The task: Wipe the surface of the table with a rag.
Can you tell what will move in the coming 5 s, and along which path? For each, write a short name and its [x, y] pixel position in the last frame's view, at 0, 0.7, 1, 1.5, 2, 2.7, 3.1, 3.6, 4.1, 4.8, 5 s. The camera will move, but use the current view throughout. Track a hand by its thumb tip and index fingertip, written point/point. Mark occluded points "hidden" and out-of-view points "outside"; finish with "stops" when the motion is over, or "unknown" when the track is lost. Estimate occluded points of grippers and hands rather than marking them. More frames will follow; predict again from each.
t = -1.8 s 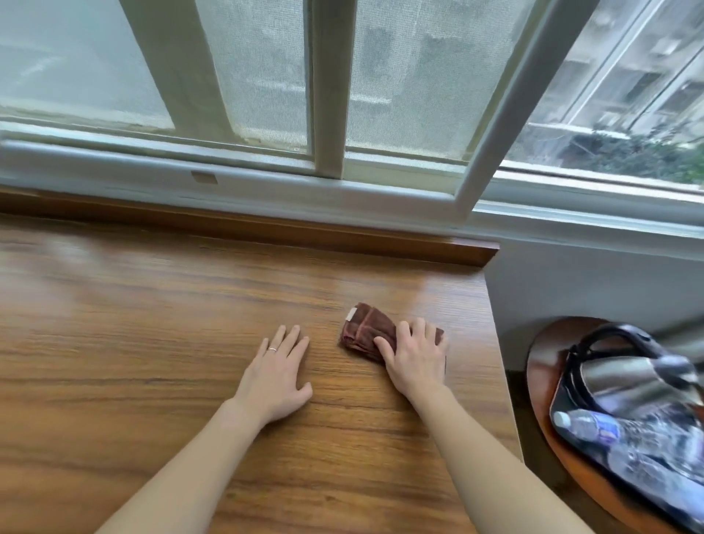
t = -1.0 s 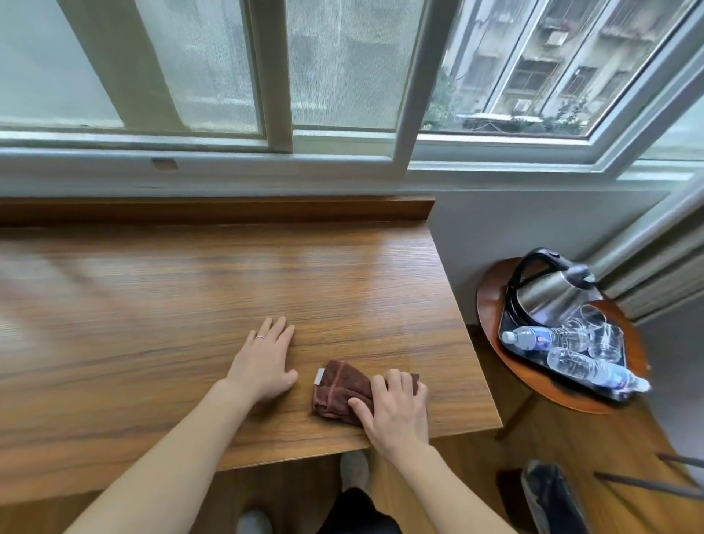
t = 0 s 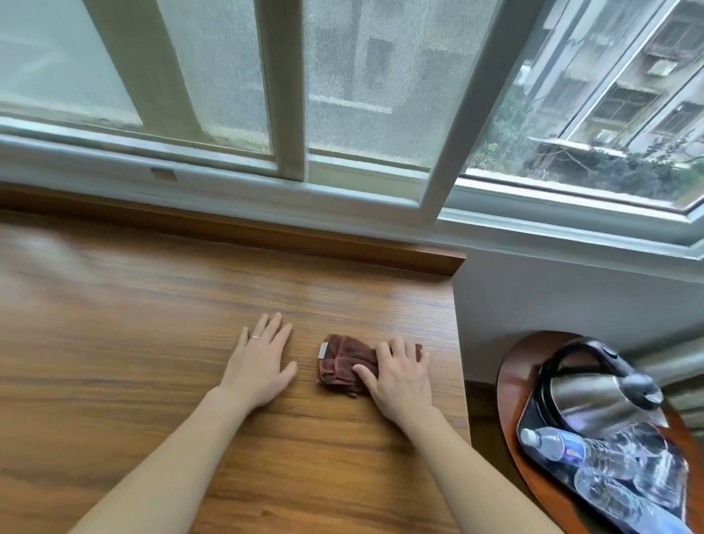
brown folded rag: [365, 364] [390, 288] [388, 289] [383, 364] [374, 471] [375, 494] [404, 409] [418, 309] [418, 291] [430, 436] [434, 487]
left hand: [296, 357]/[290, 318] [301, 350]/[289, 308] [302, 346]/[288, 306] [303, 379]/[292, 330] [294, 437]/[291, 382] [338, 414]/[332, 362] [359, 368]/[345, 327] [363, 355]/[346, 314] [360, 354]/[345, 311] [351, 414]/[340, 363] [345, 440]/[334, 384]
right hand: [359, 362]/[383, 362] [385, 284]/[407, 286] [383, 289]/[403, 292] [373, 366]/[395, 368] [364, 474]/[388, 476] [369, 492]/[396, 493] [400, 406]/[423, 403] [415, 306]/[431, 306] [417, 291]/[434, 292] [429, 439]/[446, 437] [434, 492]/[450, 490]

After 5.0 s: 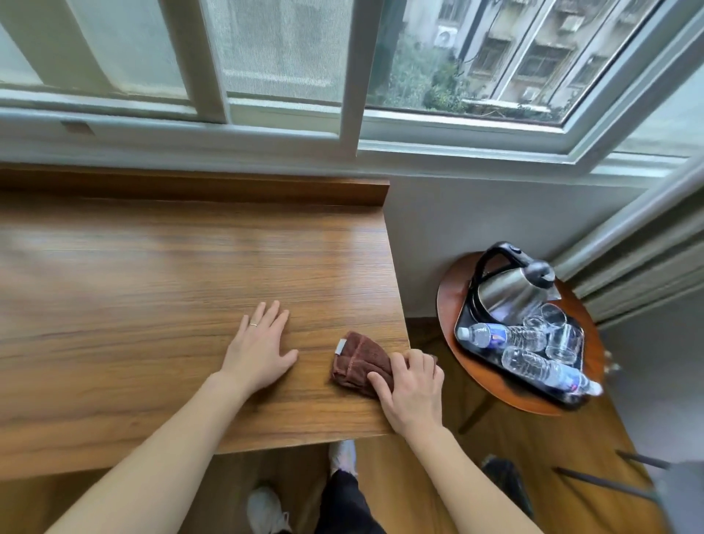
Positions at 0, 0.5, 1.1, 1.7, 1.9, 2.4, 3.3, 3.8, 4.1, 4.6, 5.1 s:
brown folded rag: [378, 367] [381, 400] [376, 313] [364, 225] [359, 219] [302, 218] [144, 220] [232, 219] [303, 222] [366, 229] [302, 234]
left hand: [298, 346]/[284, 304] [291, 364]/[278, 316] [288, 309]/[266, 274] [280, 277]/[254, 251] [259, 269]/[233, 245] [199, 263]/[181, 236] [106, 267]/[90, 241] [113, 266]/[108, 229] [154, 266]/[156, 233] [176, 266]/[169, 240] [157, 271]/[142, 246]
right hand: [377, 368]/[392, 369] [381, 403]/[397, 402] [373, 311]/[392, 313] [359, 224]/[376, 228] [355, 219]/[373, 225] [296, 216]/[316, 222] [130, 218]/[159, 215] [223, 214]/[252, 222] [295, 220]/[319, 224] [362, 229]/[382, 234] [293, 233]/[315, 241]

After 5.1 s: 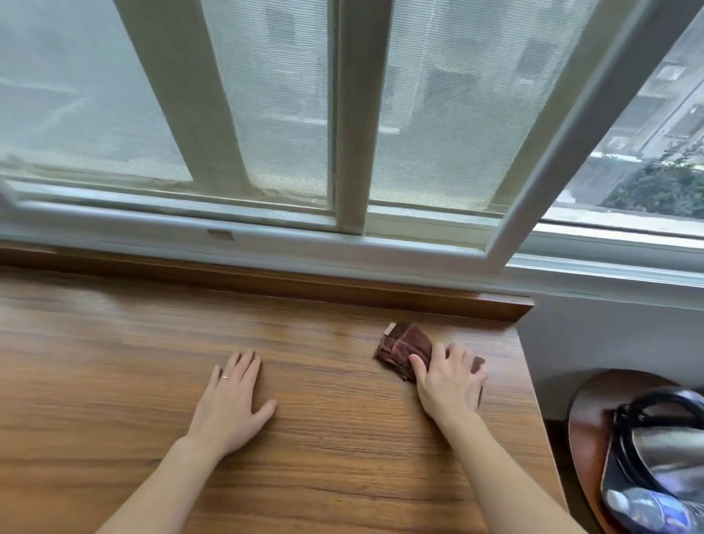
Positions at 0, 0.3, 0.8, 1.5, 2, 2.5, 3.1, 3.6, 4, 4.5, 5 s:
brown folded rag: [424, 357] [327, 353] [223, 358] [348, 366] [487, 394] [445, 389] [240, 383] [231, 391] [362, 399] [481, 423] [376, 428]
left hand: [273, 398]/[256, 355] [223, 405]/[206, 360] [185, 410]/[165, 364] [258, 411]/[244, 354] [271, 415]/[263, 364] [267, 431]/[251, 373] [171, 431]/[157, 374] [180, 433]/[172, 373] [253, 425]/[246, 361] [249, 441]/[236, 383] [217, 462]/[205, 397]
right hand: [416, 356]/[437, 365] [318, 353]/[344, 356] [207, 358]/[239, 353] [338, 366]/[364, 369] [480, 395]/[504, 406] [435, 389]/[459, 400] [226, 383]/[258, 379] [217, 393]/[251, 386] [352, 399]/[381, 401] [473, 425]/[501, 434] [365, 428]/[392, 435]

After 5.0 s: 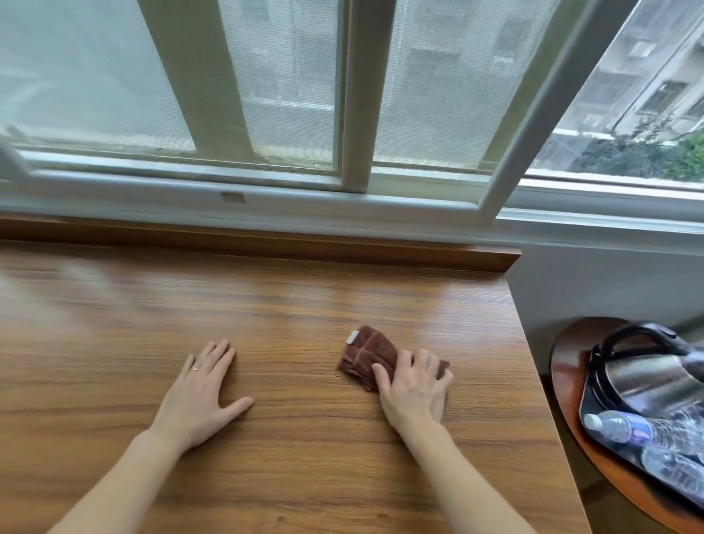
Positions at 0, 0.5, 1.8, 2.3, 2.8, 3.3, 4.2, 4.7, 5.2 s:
brown folded rag: [388, 364] [287, 382] [494, 388] [390, 412] [268, 433] [320, 440] [524, 439] [373, 447] [283, 487]
left hand: [250, 398]/[230, 347] [245, 403]/[229, 352] [266, 415]/[245, 373] [247, 443]/[225, 384] [219, 459]/[211, 392] [229, 457]/[232, 393] [297, 455]/[286, 399] [248, 468]/[230, 402] [224, 473]/[221, 406]
right hand: [379, 364]/[402, 371] [276, 382]/[304, 378] [489, 391]/[510, 396] [380, 415]/[407, 415] [254, 436]/[287, 428] [310, 441]/[339, 434] [518, 441]/[543, 451] [363, 449]/[390, 447] [270, 494]/[303, 476]

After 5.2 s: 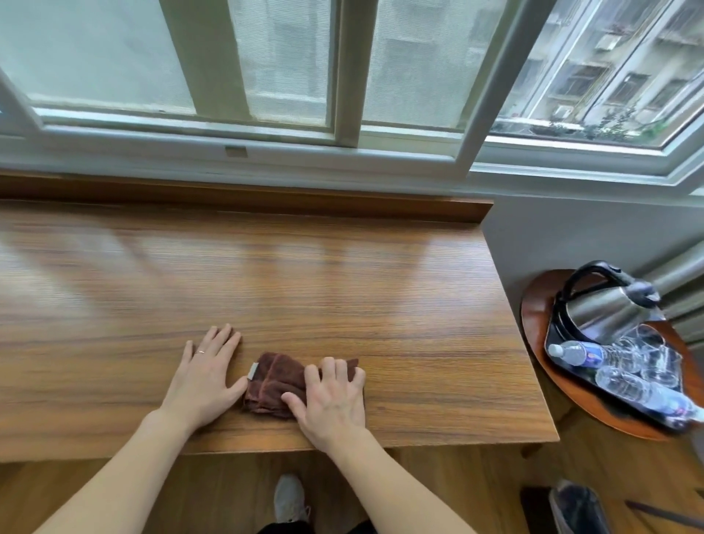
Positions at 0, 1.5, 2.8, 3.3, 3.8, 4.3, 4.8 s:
brown folded rag: [298, 386] [449, 387] [379, 251] [332, 216] [264, 235] [209, 230] [147, 230]
left hand: [247, 376]/[238, 331] [428, 368]/[408, 328] [331, 241]/[329, 226] [281, 186]/[285, 182] [220, 214]/[215, 205] [168, 213]/[164, 206] [115, 210]/[111, 207]
right hand: [288, 389]/[314, 380] [443, 392]/[461, 387] [429, 238]/[439, 234] [393, 179]/[392, 181] [321, 204]/[321, 206] [256, 203]/[255, 202] [197, 208]/[194, 208]

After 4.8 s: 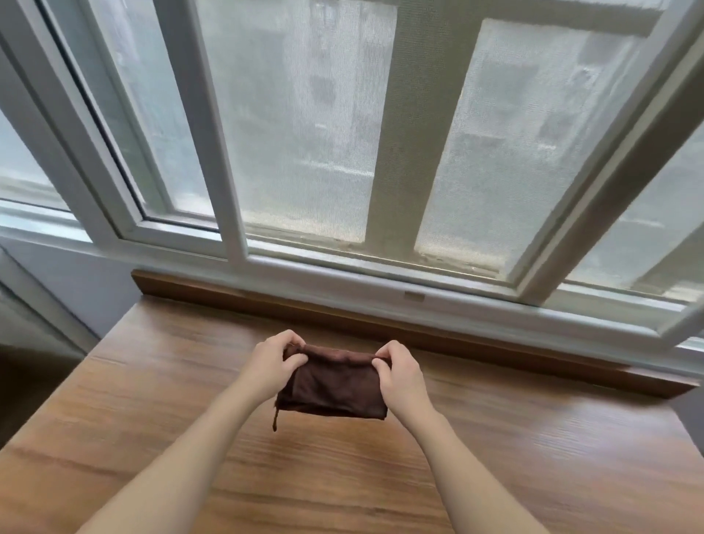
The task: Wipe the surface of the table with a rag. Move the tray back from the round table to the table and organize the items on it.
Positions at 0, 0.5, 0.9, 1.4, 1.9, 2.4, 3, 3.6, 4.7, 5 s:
brown folded rag: [332, 382] [327, 361] [322, 357] [333, 358] [330, 359] [324, 361] [333, 359] stops
left hand: [305, 356]/[304, 354] [300, 333]/[301, 328] [302, 336]/[296, 324] [313, 363]/[307, 342] [316, 357]/[309, 339] [314, 368]/[310, 339] [309, 365]/[299, 337] [310, 364]/[298, 333] [523, 493]/[524, 450] outside
right hand: [378, 361]/[377, 362] [364, 336]/[364, 336] [352, 336]/[363, 335] [354, 351]/[370, 341] [334, 349]/[350, 340] [316, 361]/[340, 349] [329, 360]/[371, 341] [331, 362]/[375, 342] [556, 510]/[580, 492] outside

